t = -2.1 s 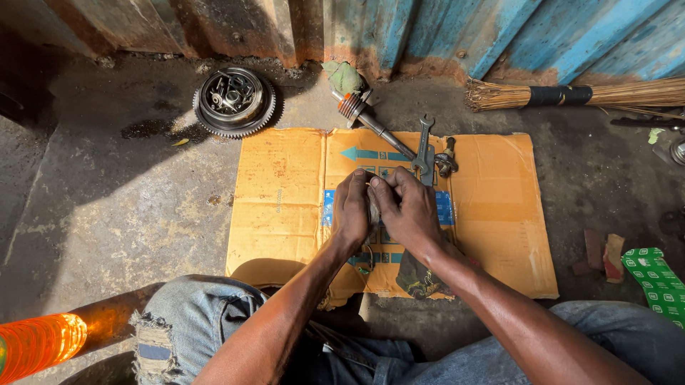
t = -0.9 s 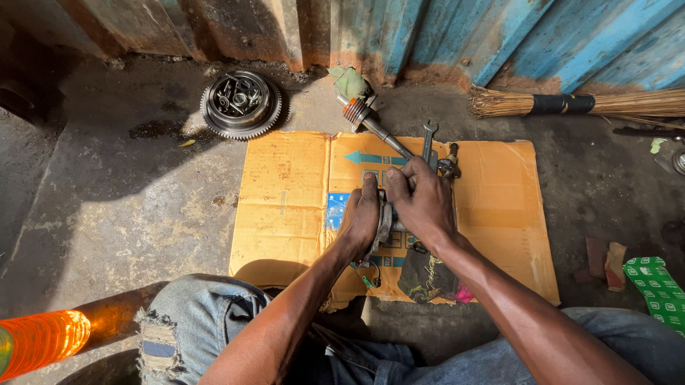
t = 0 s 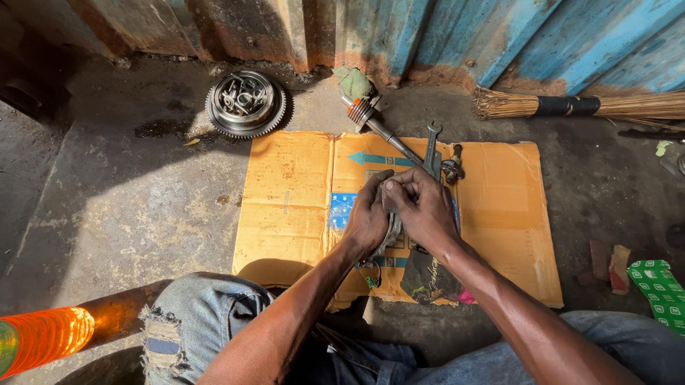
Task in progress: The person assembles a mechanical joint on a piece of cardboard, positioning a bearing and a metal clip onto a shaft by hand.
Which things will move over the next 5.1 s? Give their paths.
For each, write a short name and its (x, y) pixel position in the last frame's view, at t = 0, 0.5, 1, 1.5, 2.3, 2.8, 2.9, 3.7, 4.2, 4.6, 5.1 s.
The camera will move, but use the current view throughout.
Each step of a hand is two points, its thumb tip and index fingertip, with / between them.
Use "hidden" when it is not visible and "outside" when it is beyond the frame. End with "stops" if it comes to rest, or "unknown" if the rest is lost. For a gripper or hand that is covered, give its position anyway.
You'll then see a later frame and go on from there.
small scrap of sandpaper: (386, 200) (389, 202) (390, 204) (398, 214) hidden hidden hidden hidden hidden hidden hidden
left hand: (382, 184)/(389, 175) (378, 180)/(374, 167) (383, 182)/(385, 176) (388, 180)/(393, 171) (398, 218)/(396, 203) (392, 241)/(397, 222) (391, 243)/(397, 222) (394, 242)/(399, 211) (397, 241)/(400, 219) stops
right hand: (389, 190)/(392, 191) (391, 192)/(393, 190) (393, 191)/(396, 189) (397, 191)/(398, 187) (398, 197)/(396, 188) (383, 210)/(381, 206) (382, 208)/(383, 204) (386, 205)/(388, 204) (394, 199)/(396, 192) stops

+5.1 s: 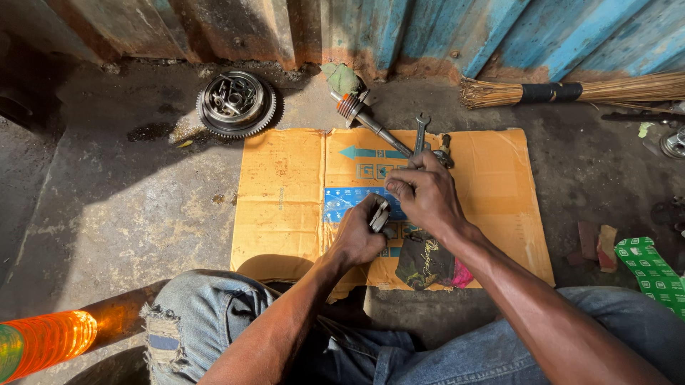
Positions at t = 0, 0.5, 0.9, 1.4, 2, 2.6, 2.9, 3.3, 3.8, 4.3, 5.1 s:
left hand: (384, 232)/(385, 211) (384, 232)/(387, 208) (379, 229)/(387, 200) (386, 225)/(387, 207) (385, 228)/(387, 203) (386, 226)/(387, 204) (384, 227)/(387, 200) (383, 224)/(385, 191) (383, 226)/(383, 206) (383, 228)/(391, 193) (381, 224)/(387, 209)
right hand: (382, 192)/(383, 182) (377, 197)/(377, 191) (381, 195)/(381, 188) (382, 196)/(383, 180) (384, 201)/(388, 196) (383, 200)/(383, 202) (379, 203)/(378, 203) (375, 197)/(374, 194) (390, 180)/(390, 176) (384, 191)/(381, 188) (406, 178)/(406, 174)

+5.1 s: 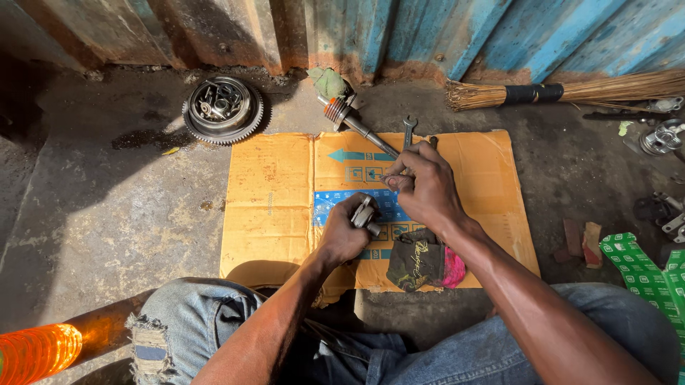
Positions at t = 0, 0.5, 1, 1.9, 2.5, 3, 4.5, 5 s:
grey metal housing with short shaft and wires: (364, 215) (361, 211) (364, 212) (367, 212) (366, 217) (364, 219) (369, 229) (368, 229)
left hand: (371, 228)/(377, 213) (372, 232)/(380, 204) (372, 226)/(380, 203) (372, 226)/(381, 204) (370, 230)/(364, 207) (363, 228)/(362, 208) (366, 243)/(365, 217) (363, 248)/(374, 216)
right hand: (394, 182)/(394, 177) (367, 200)/(368, 191) (368, 197)/(365, 189) (371, 196)/(371, 193) (366, 202)/(368, 202) (367, 201)/(365, 197) (376, 217)/(377, 216) (376, 212)/(382, 215)

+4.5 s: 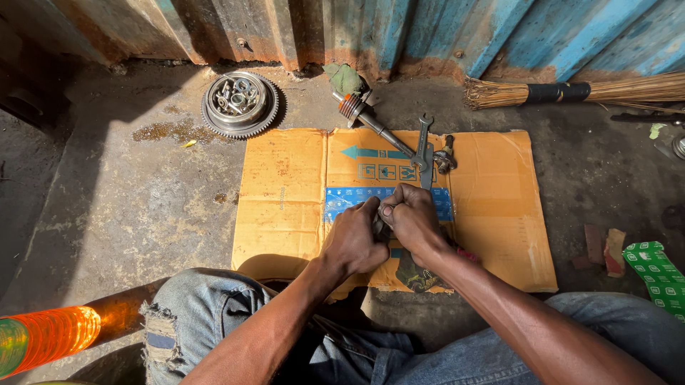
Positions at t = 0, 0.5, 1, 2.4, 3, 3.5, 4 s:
grey metal housing with short shaft and wires: (380, 226) (380, 225) (376, 225) (375, 211) (372, 204) stops
left hand: (377, 239)/(377, 213) (374, 245)/(386, 213) (375, 244)/(399, 220) (380, 229)/(387, 206) (380, 219)/(388, 195) (380, 214)/(379, 188) (381, 220)/(378, 173)
right hand: (388, 213)/(389, 213) (388, 208)/(394, 211) (402, 209)/(396, 212) (390, 196)/(381, 200) (396, 208)/(375, 212) (392, 186)/(393, 190) (382, 191)/(386, 193)

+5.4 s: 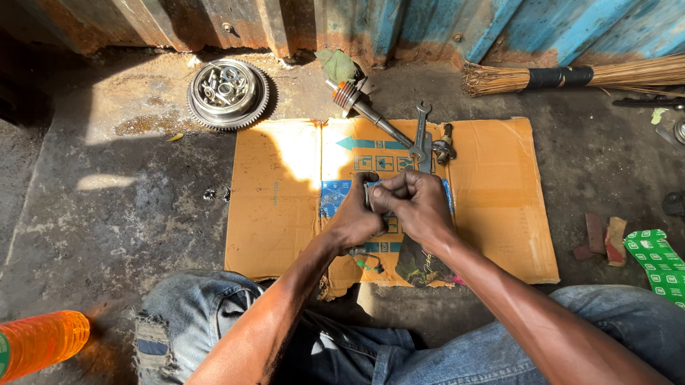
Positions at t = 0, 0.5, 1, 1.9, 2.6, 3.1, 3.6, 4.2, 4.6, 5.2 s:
grey metal housing with short shaft and wires: (371, 200) (373, 202) (367, 209) (367, 209) (371, 220) (373, 217) (376, 219) (367, 210) (359, 214) (353, 199)
small scrap of sandpaper: hidden hidden hidden hidden hidden hidden hidden (389, 187) (365, 201) (368, 205)
left hand: (379, 227)/(370, 178) (383, 217)/(371, 174) (361, 179)/(387, 182) (351, 180)/(380, 202) (356, 182)/(387, 206) (362, 178)/(381, 208) (370, 193)/(384, 209) (358, 169)/(377, 200) (338, 163)/(372, 190) (340, 171)/(332, 181)
right hand: (376, 193)/(380, 191) (375, 191)/(385, 193) (395, 162)/(393, 161) (386, 161)/(390, 165) (372, 175)/(380, 175) (371, 181)/(369, 182) (369, 190)/(365, 194) (381, 168)/(381, 169) (359, 188)/(357, 185) (365, 188)/(362, 190)

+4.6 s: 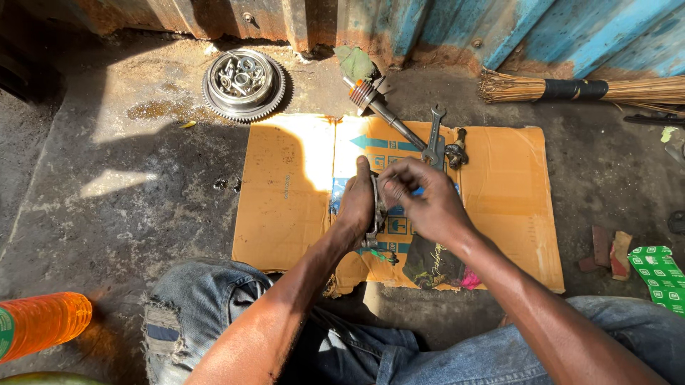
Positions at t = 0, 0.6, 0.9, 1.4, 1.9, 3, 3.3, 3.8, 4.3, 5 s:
grey metal housing with short shaft and wires: (377, 210) (372, 194) (367, 195) (369, 203) (365, 202) (366, 201) (366, 203) (367, 202) (366, 201) (372, 199)
small scrap of sandpaper: (387, 196) (387, 200) (385, 207) (398, 200) (390, 206) hidden hidden (379, 207) (398, 187) (410, 177)
left hand: (359, 157)/(390, 186) (361, 165)/(352, 174) (385, 207)/(369, 177) (376, 217)/(367, 196) (375, 215)/(366, 195) (379, 211)/(367, 197) (379, 211)/(367, 197) (385, 211)/(369, 195) (382, 206)/(370, 190) (386, 210)/(373, 194)
right hand: (383, 183)/(380, 180) (385, 183)/(381, 186) (382, 186)/(380, 190) (389, 188)/(387, 188) (389, 193)/(389, 191) (390, 190)/(387, 189) (389, 191)/(387, 190) (383, 190)/(387, 184) (393, 176)/(391, 175) (412, 167)/(412, 163)

